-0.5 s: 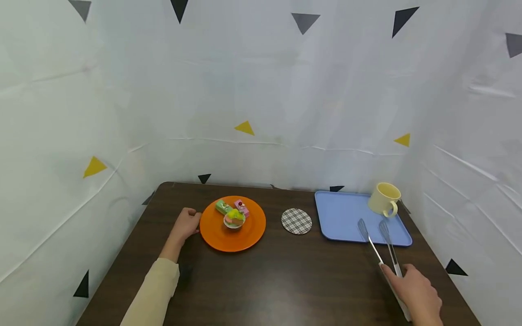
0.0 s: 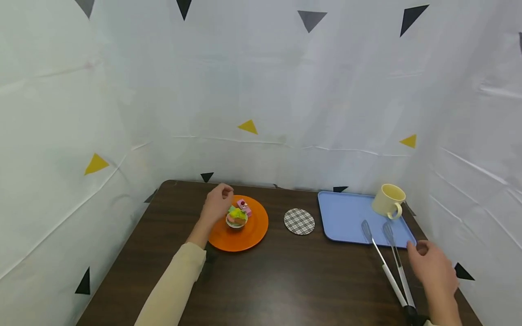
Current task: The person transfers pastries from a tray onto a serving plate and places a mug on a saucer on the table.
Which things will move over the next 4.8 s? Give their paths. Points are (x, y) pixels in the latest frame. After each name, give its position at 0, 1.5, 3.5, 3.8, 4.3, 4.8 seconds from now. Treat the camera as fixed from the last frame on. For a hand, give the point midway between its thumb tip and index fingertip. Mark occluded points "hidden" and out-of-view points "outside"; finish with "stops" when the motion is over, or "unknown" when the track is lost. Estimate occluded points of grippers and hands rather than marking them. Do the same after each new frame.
yellow mug: (389, 200) (389, 200) (389, 201) (390, 200) (387, 199) (377, 189)
left hand: (236, 191) (286, 210) stops
right hand: (409, 239) (388, 204) (392, 206) (392, 206) (390, 202) (384, 195)

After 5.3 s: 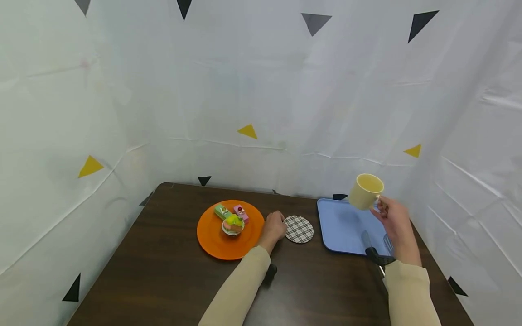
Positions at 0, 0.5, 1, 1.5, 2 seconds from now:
yellow mug: (365, 191) (343, 193) (322, 204) (305, 216) hidden
right hand: (375, 198) (356, 199) (336, 209) (320, 219) unknown

